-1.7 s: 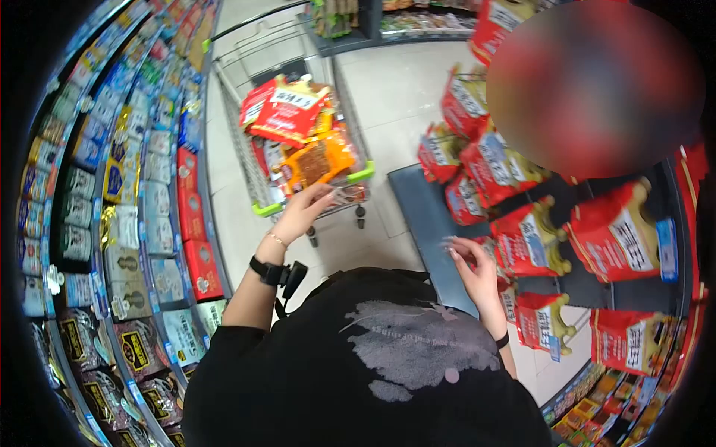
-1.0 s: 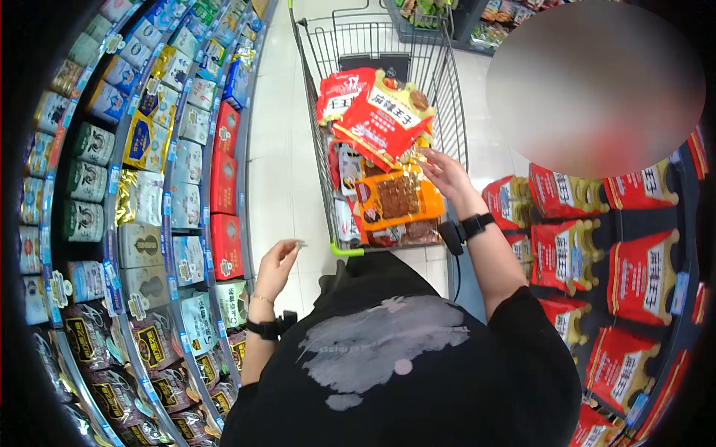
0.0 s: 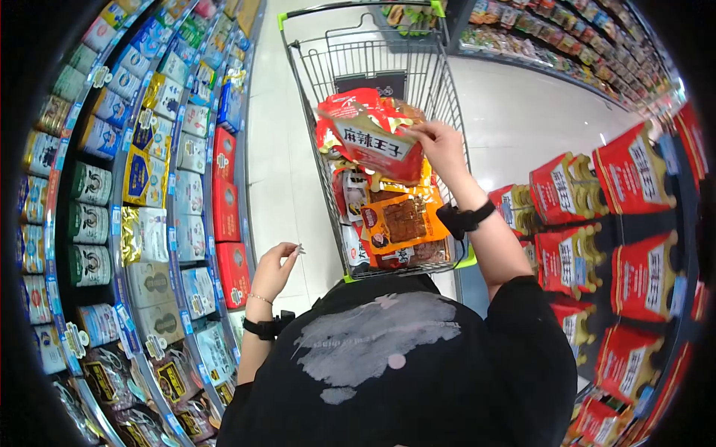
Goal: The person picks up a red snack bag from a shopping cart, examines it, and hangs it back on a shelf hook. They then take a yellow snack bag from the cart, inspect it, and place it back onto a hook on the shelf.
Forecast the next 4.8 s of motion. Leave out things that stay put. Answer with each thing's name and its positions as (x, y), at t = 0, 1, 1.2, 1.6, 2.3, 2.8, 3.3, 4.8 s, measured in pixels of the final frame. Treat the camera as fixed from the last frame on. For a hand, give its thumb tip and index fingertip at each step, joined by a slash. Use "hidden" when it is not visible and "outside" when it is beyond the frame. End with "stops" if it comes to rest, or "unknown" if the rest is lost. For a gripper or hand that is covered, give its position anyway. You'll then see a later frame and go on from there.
red crown-topped snack bag: (375, 140) outside outside outside outside outside outside outside
left hand: (296, 253)/(294, 249) (408, 357)/(435, 333) (419, 406)/(463, 388) outside outside (566, 446)/(567, 445) (573, 444)/(579, 438) (577, 444)/(582, 428)
right hand: (420, 131)/(417, 127) outside outside outside outside outside outside outside

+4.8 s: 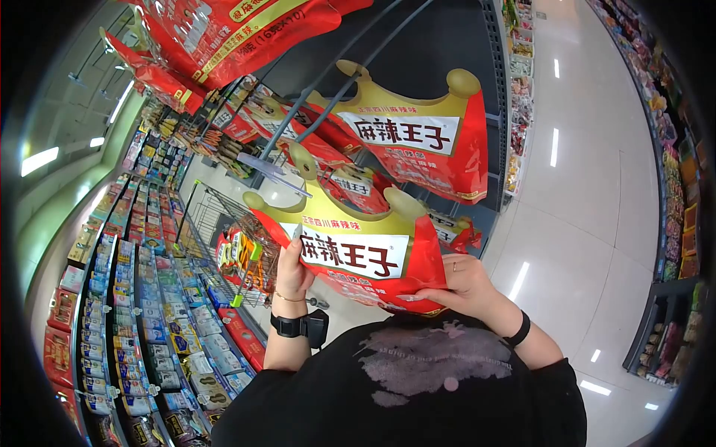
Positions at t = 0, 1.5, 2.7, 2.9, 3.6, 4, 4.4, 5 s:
red crown-topped snack bag: (352, 253) (396, 183) (405, 161) stops
red crown-topped snack bag: (228, 248) (228, 248) (228, 248) (228, 248) (228, 248) (223, 254) (196, 255) (196, 258)
left hand: (292, 238)/(307, 217) (336, 162)/(347, 152) (225, 340)/(227, 336) (224, 350)/(226, 346) (209, 329)/(211, 329) (206, 329)/(208, 332) (200, 317)/(202, 317) (191, 308)/(190, 303)
right hand: (420, 300)/(428, 285) (450, 216)/(447, 215) (251, 301)/(250, 291) (236, 299)/(240, 295) (223, 255)/(225, 255) (224, 262)/(226, 264) (184, 247)/(187, 248) (180, 255)/(182, 257)

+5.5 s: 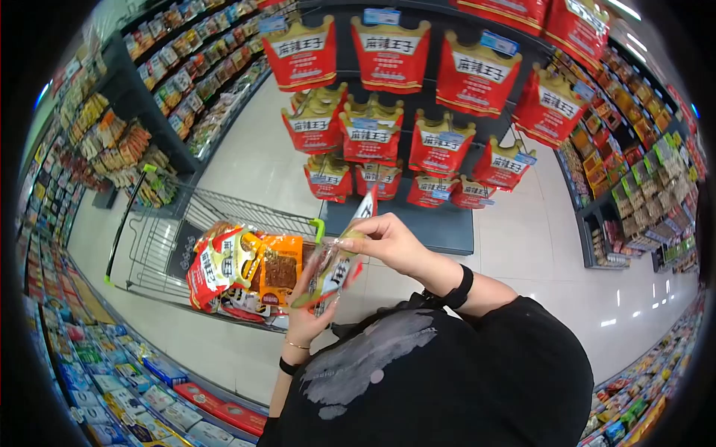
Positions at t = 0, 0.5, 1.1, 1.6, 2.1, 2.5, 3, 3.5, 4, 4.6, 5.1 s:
red crown-topped snack bag: (333, 259) (450, 245) (474, 193) (447, 138) (401, 79) (403, 69) (409, 65) (410, 59) (411, 58) (402, 55) (380, 58)
left hand: (340, 301)/(313, 260) (407, 247)/(404, 243) (451, 191)/(449, 186) (413, 128)/(411, 126) (371, 92)/(366, 89) (373, 86)/(365, 85) (372, 82)/(364, 82) (369, 72)/(362, 74) (369, 72)/(364, 73) (369, 61)/(365, 60) (353, 72)/(344, 68)
right hand: (343, 248)/(338, 250) (502, 229)/(490, 221) (538, 222)/(531, 210) (488, 160)/(479, 153) (444, 101)/(437, 98) (447, 91)/(439, 86) (451, 89)/(441, 80) (448, 83)/(437, 78) (446, 81)/(435, 77) (441, 80)/(436, 74) (475, 115)/(466, 105)

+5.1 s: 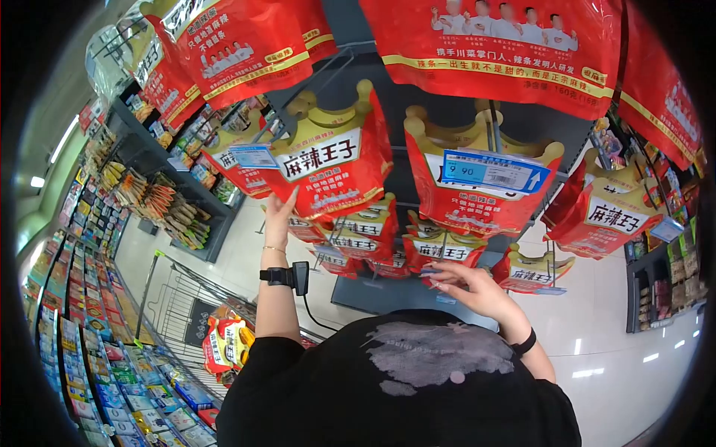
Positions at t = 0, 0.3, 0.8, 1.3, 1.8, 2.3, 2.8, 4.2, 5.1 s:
red crown-topped snack bag: hidden hidden hidden (240, 342) (240, 342) (227, 339) (194, 332) outside outside
red crown-topped snack bag: (224, 344) (224, 344) (224, 344) (224, 344) (224, 344) (214, 350) (200, 363) outside outside
left hand: (291, 197)/(284, 186) (281, 233)/(272, 223) (268, 362)/(264, 346) outside outside outside outside outside outside
right hand: (446, 288)/(436, 265) (457, 286)/(447, 269) (400, 327)/(389, 320) (255, 431)/(256, 429) (232, 375)/(234, 378) (222, 366)/(230, 367) (180, 352)/(191, 349) outside outside

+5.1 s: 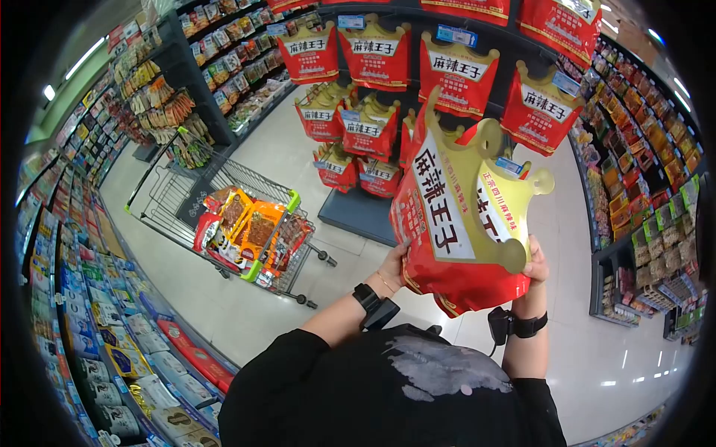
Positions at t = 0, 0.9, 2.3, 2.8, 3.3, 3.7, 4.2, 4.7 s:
red crown-topped snack bag: (500, 212) (285, 127) (294, 62) (290, 59) (292, 60) (305, 57) (314, 49) (309, 57)
red crown-topped snack bag: (447, 218) (233, 166) (200, 158) (202, 146) (202, 152) (200, 157) (200, 165) (192, 179)
left hand: (404, 244)/(428, 237) (226, 197)/(233, 185) (190, 166)/(198, 164) (198, 151)/(201, 153) (197, 159)/(202, 156) (196, 165)/(200, 163) (193, 175)/(200, 172) (182, 192)/(189, 186)
right hand: (523, 268)/(515, 244) (271, 180)/(270, 171) (308, 74)/(308, 74) (304, 69)/(303, 69) (302, 72)/(303, 72) (310, 69)/(311, 68) (316, 55)/(322, 54) (313, 73)/(316, 72)

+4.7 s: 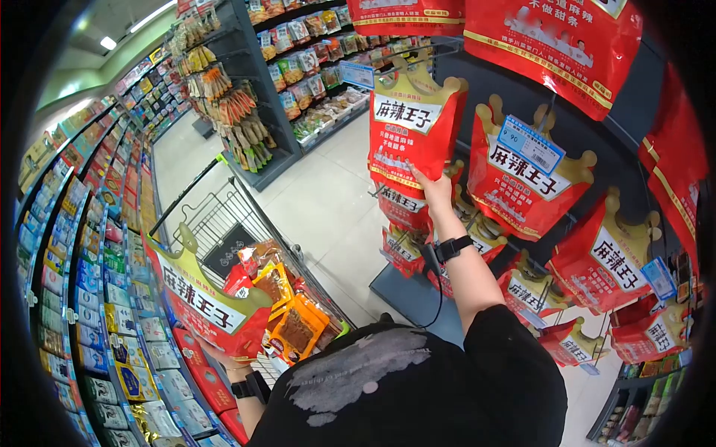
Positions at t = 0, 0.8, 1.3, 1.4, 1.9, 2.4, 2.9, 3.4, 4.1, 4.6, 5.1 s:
red crown-topped snack bag: (209, 302) (288, 267) (331, 315) (332, 321) (393, 388) outside outside (483, 418) (461, 357) (532, 358) (582, 339)
left hand: (194, 338)/(205, 314) (252, 299)/(260, 285) (283, 332)/(292, 316) (276, 332)/(291, 318) (298, 375)/(312, 360) outside outside (450, 431)/(449, 423) (363, 345)/(372, 330) (415, 339)/(420, 329) (481, 336)/(486, 326)
right hand: (413, 170)/(417, 164) (317, 307)/(315, 285) (368, 342)/(367, 329) (375, 350)/(373, 335) (446, 414)/(442, 398) outside/(536, 442) outside (494, 414)/(482, 406) (499, 375)/(500, 367) (579, 369)/(577, 361) (623, 345)/(624, 333)

